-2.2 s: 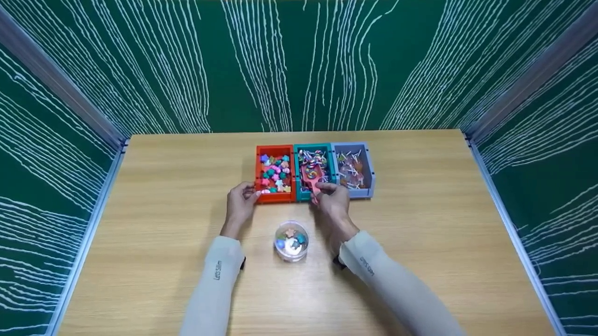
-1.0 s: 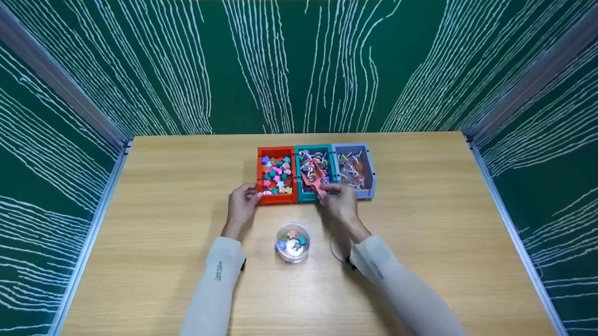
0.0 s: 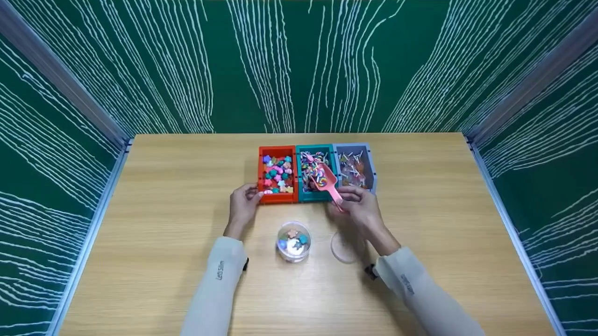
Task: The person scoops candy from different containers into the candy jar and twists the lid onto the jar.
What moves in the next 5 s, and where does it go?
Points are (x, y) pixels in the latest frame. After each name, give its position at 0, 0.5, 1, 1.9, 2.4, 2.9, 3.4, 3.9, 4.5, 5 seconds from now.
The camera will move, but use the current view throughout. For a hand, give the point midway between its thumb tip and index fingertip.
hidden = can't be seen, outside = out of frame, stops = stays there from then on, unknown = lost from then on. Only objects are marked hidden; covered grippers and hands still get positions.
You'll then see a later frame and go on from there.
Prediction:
pink plastic scoop: (326, 181) (320, 192) (316, 209) (311, 235) (306, 240) (306, 242) (310, 242) (320, 220) (330, 197) (329, 191)
right hand: (351, 194) (349, 205) (347, 221) (346, 244) (342, 247) (336, 249) (339, 250) (353, 236) (352, 208) (350, 201)

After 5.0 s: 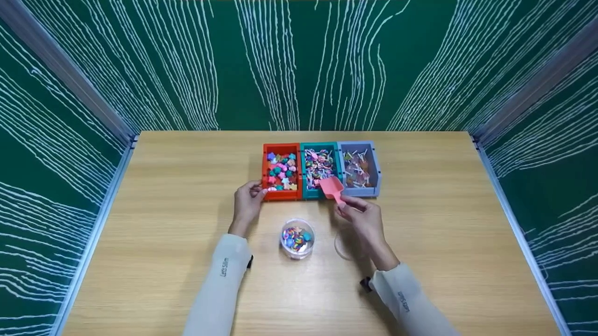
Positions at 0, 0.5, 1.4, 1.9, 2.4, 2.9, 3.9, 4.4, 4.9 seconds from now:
pink plastic scoop: (333, 189) (326, 185) (319, 173) (321, 169) (320, 170) (320, 173) (319, 174) stops
right hand: (354, 199) (348, 192) (339, 183) (340, 178) (339, 180) (340, 181) (338, 183) stops

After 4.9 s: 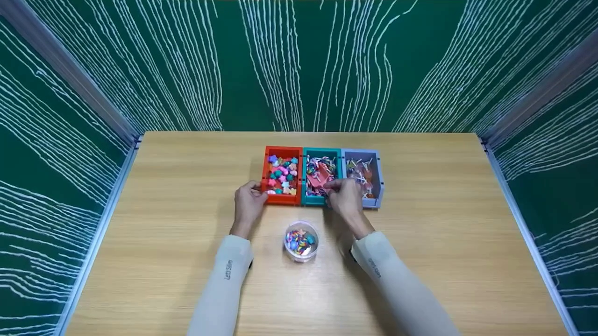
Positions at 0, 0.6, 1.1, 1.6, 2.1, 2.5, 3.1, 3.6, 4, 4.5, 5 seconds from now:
pink plastic scoop: (320, 179) (318, 179) (320, 177) (322, 177) (328, 184) (325, 202) (318, 228) (318, 237) stops
right hand: (339, 187) (338, 187) (339, 185) (343, 188) (354, 197) (357, 215) (353, 238) (352, 247) (351, 249) stops

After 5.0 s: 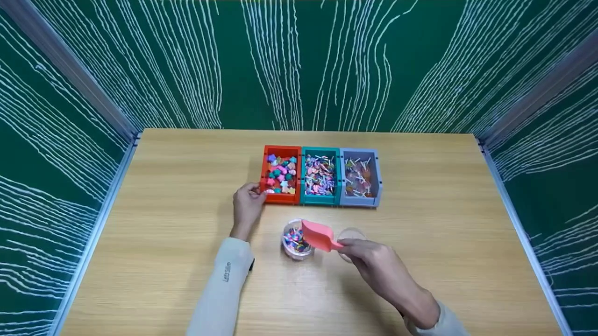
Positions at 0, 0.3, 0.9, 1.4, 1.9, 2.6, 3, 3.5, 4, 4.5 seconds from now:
pink plastic scoop: (320, 237) (330, 225) (369, 200) (368, 198) (359, 187) (356, 182) stops
right hand: (351, 250) (366, 242) (398, 214) (394, 203) (383, 187) (373, 192) (373, 191) stops

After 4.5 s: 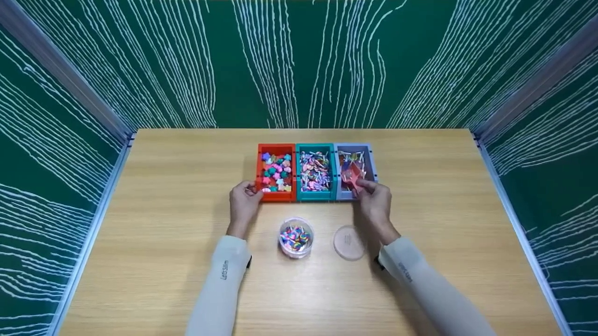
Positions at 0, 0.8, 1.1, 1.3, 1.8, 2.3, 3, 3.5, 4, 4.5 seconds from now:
pink plastic scoop: (351, 175) (353, 177) (352, 176) (351, 176) (353, 175) (354, 173) (356, 174) (359, 174) (344, 188) (321, 218)
right hand: (371, 183) (371, 186) (370, 185) (368, 186) (370, 188) (374, 188) (378, 191) (386, 194) (381, 206) (364, 233)

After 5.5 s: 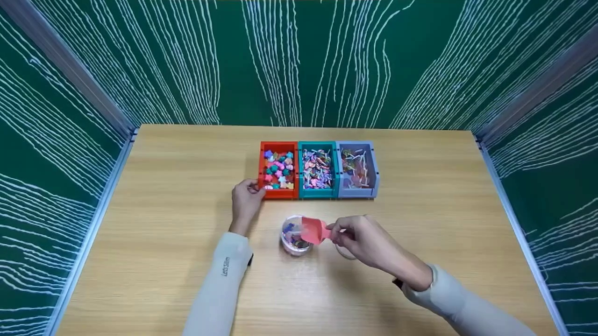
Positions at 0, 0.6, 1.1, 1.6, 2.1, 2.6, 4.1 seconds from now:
pink plastic scoop: (315, 231) (346, 189) (366, 185) (362, 181) (354, 175) (353, 170) (362, 172)
right hand: (346, 238) (383, 197) (394, 191) (384, 184) (372, 180) (370, 176) (385, 185)

